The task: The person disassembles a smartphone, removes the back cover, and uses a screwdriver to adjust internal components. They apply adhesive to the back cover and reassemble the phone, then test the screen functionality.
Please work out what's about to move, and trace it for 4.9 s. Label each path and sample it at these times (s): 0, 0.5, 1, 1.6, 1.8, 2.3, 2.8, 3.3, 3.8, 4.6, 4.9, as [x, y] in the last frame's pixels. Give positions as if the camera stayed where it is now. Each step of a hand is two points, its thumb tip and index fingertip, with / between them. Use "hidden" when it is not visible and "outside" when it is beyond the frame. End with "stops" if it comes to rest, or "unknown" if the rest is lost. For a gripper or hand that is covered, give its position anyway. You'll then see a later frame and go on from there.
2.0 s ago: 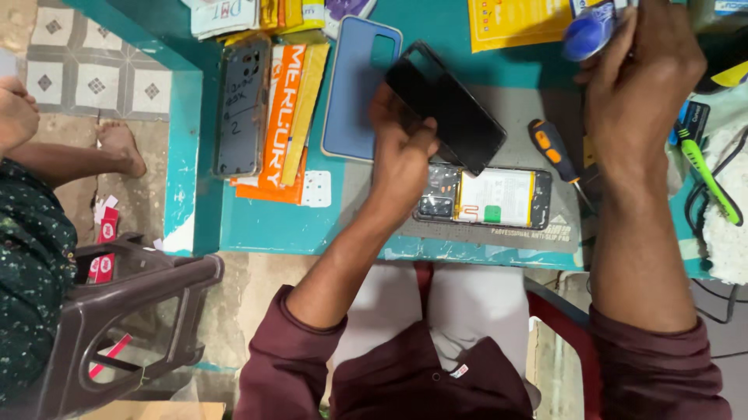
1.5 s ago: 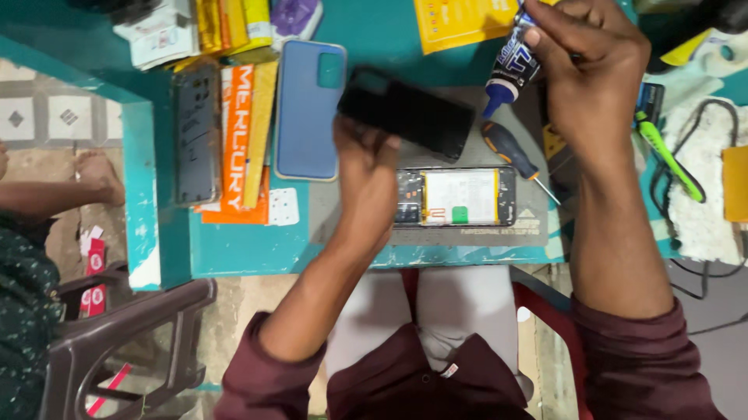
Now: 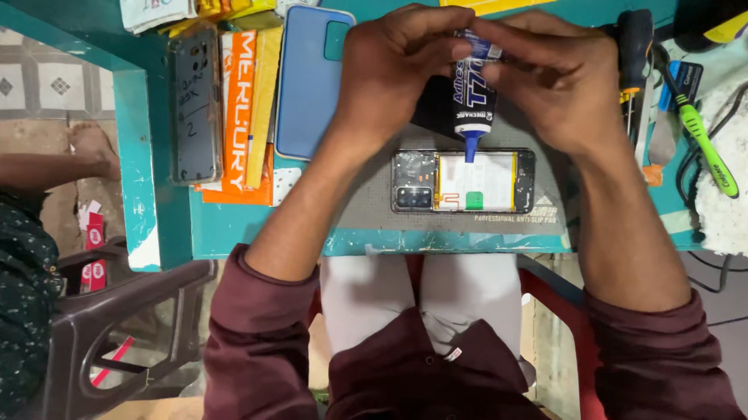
black phone back cover: [437, 105] [437, 105] [437, 105] [437, 105] [437, 105] [437, 105] [426, 93] [449, 107] [437, 103] stops
black adhesive tube: [475, 82] [458, 78] [489, 26] [491, 67] [491, 46] [495, 93] [586, 2] [501, 52] [454, 73] stops
small blue tube cap: [471, 149] [439, 122] [441, 49] [444, 60] [445, 64] [435, 113] hidden hidden hidden hidden hidden
left hand: [466, 39]/[471, 13] [461, 52]/[466, 23] [442, 65]/[445, 25] [437, 87]/[438, 78] [437, 81]/[434, 59] [434, 95]/[422, 131] [425, 127]/[408, 121] [437, 147]/[416, 138] [424, 149]/[404, 135] stops
right hand: [490, 64]/[489, 27] [479, 57]/[486, 29] [510, 18]/[521, 1] [512, 57]/[500, 44] [500, 48]/[499, 26] [530, 60]/[506, 69] outside [510, 50]/[512, 30] [482, 64]/[463, 49] [496, 68]/[465, 53] [501, 68]/[465, 55]

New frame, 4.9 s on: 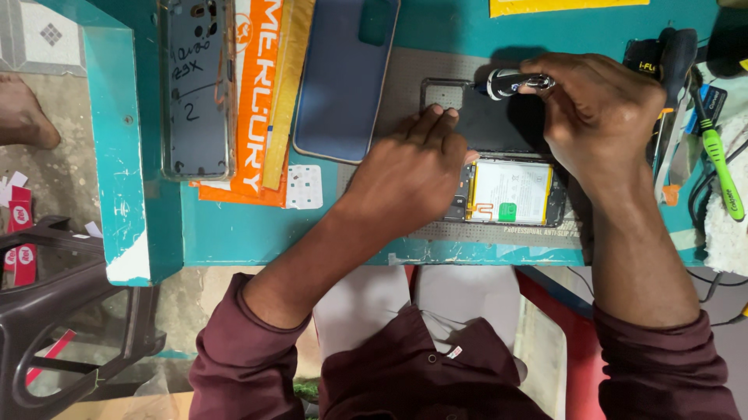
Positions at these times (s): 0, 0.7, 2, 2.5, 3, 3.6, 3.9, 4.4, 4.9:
black phone back cover: [491, 115] [493, 121] [499, 126] [499, 126] [499, 128] [501, 127] [503, 121] stops
black adhesive tube: [517, 83] [539, 83] [595, 89] [610, 97] [611, 116] [612, 131] [612, 127] [608, 143] [600, 154]
left hand: [467, 160]/[443, 143] [464, 160]/[441, 143] [464, 158]/[447, 126] [464, 160]/[447, 128] [467, 160]/[447, 129] [471, 156]/[449, 125] [474, 151]/[449, 122] [473, 148]/[451, 119] [474, 145]/[454, 118]
right hand: [568, 82]/[536, 64] [589, 80]/[564, 65] [644, 97]/[616, 75] [663, 106]/[636, 81] [664, 115]/[638, 97] [659, 134]/[638, 116] [663, 137]/[639, 116] [657, 151]/[634, 133] [654, 159]/[625, 143]

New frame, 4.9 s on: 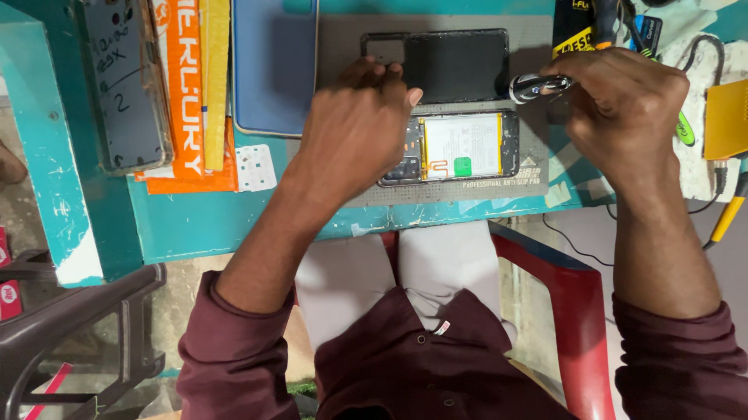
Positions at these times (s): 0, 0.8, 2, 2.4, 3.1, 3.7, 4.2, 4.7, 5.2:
black phone back cover: [436, 66] [432, 65] [410, 65] [409, 75] [408, 82] [410, 80] [411, 80] [417, 79] [419, 81]
black adhesive tube: [539, 86] [484, 82] [412, 82] [390, 83] [382, 72] [385, 61] [387, 52] [380, 45] [380, 37]
small blue tube cap: hidden hidden [380, 38] [373, 35] [364, 25] [352, 17] [340, 6] [347, 2] [345, 8]
left hand: [415, 98]/[392, 75] [397, 74]/[386, 97] [361, 27]/[372, 63] [356, 20]/[366, 63] [347, 13]/[361, 59] [336, 6]/[362, 33] outside/[356, 23] outside/[359, 32] outside/[357, 33]
right hand: [591, 82]/[558, 69] [527, 62]/[495, 62] [453, 63]/[418, 59] [434, 60]/[395, 59] [434, 50]/[387, 47] [432, 44]/[391, 40] [435, 32]/[391, 28] [425, 24]/[384, 22] [424, 19]/[385, 15]

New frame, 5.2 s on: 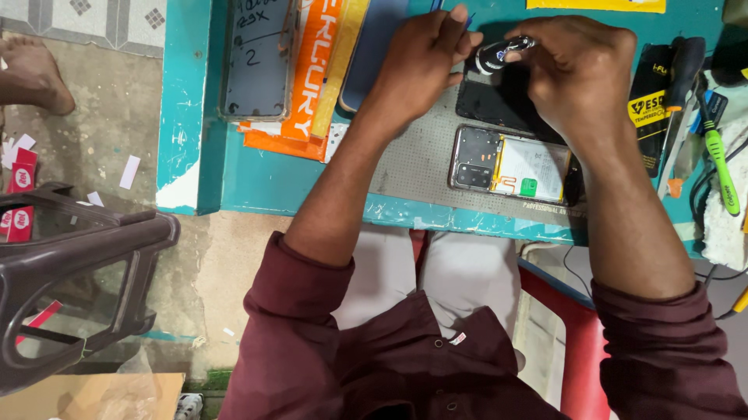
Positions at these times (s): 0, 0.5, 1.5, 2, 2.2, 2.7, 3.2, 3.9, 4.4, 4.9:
black phone back cover: [512, 99] [514, 96] [517, 95] [521, 94] [521, 94] [519, 96] [520, 97] [540, 94] [541, 91] [534, 95]
black adhesive tube: [503, 52] [506, 45] [513, 38] [515, 32] [516, 31] [522, 31] [524, 31] [525, 30] [532, 33] [539, 37]
left hand: [463, 11]/[465, 46] [463, 10]/[465, 45] [466, 13]/[466, 49] [466, 13]/[468, 48] [468, 15]/[468, 50] [470, 15]/[461, 57] [480, 40]/[467, 63] [499, 91]/[476, 103] [496, 84]/[470, 102] [488, 84]/[461, 109]
right hand: [545, 46]/[519, 35] [549, 39]/[520, 28] [550, 27]/[530, 18] [552, 20]/[533, 12] [550, 19]/[535, 11] [543, 21]/[539, 11] [537, 22]/[541, 10] [546, 24]/[540, 13] [554, 29]/[548, 12] [559, 34]/[560, 17]

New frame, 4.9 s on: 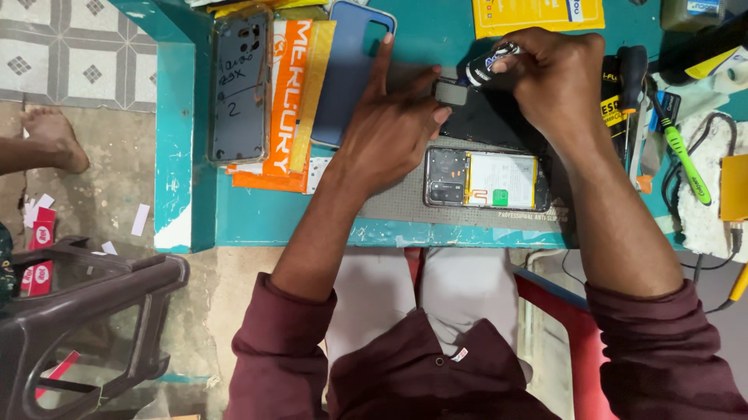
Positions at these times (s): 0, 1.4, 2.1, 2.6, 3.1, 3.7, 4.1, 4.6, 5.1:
black phone back cover: [489, 114] [489, 114] [486, 114] [492, 109] [512, 142] stops
black adhesive tube: [490, 63] [503, 66] [469, 59] [560, 11] [611, 205] [559, 251] [557, 259] [554, 264] [560, 266]
small blue tube cap: hidden hidden hidden hidden [455, 153] [482, 273] [486, 281] stops
left hand: [445, 110]/[428, 133] [445, 108]/[421, 137] [441, 111]/[427, 126] [442, 113]/[434, 119] [451, 168]/[460, 144] [494, 282]/[498, 260] [495, 288]/[502, 269] stops
right hand: [507, 59]/[503, 45] [522, 62]/[518, 51] [490, 52]/[484, 40] [572, 25]/[579, 4] [622, 207]/[619, 196] [560, 259]/[566, 242] [558, 266]/[566, 248] [554, 266]/[565, 253] [558, 268]/[568, 254]

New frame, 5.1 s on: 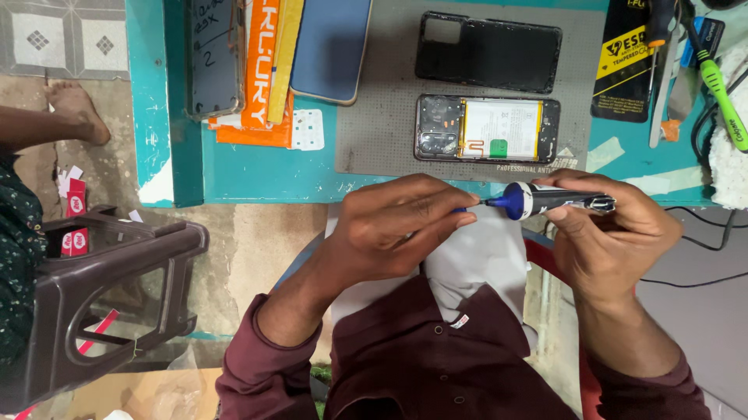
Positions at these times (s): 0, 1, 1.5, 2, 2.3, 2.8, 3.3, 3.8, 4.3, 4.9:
black adhesive tube: [555, 202] [553, 201] [550, 206] [552, 212] [562, 220] [550, 238] [574, 223] [555, 218] [556, 215] [561, 223]
small blue tube cap: [460, 210] [465, 219] [465, 227] [464, 234] [463, 233] [462, 232] [460, 230] [456, 245] stops
left hand: [468, 221]/[473, 199] [469, 231]/[475, 215] [468, 241]/[479, 226] [470, 250]/[478, 232] [467, 246]/[475, 228] [456, 242]/[476, 221] [472, 245]/[472, 221] [480, 256]/[477, 231] [481, 258]/[477, 230] [479, 252]/[479, 231]
right hand: [552, 203]/[565, 189] [553, 204]/[557, 189] [555, 205]/[555, 193] [556, 217]/[555, 199] [565, 208]/[572, 194] [571, 234]/[573, 219] [579, 210]/[582, 200] [558, 218]/[560, 201] [559, 220]/[560, 201] [568, 214]/[571, 199]

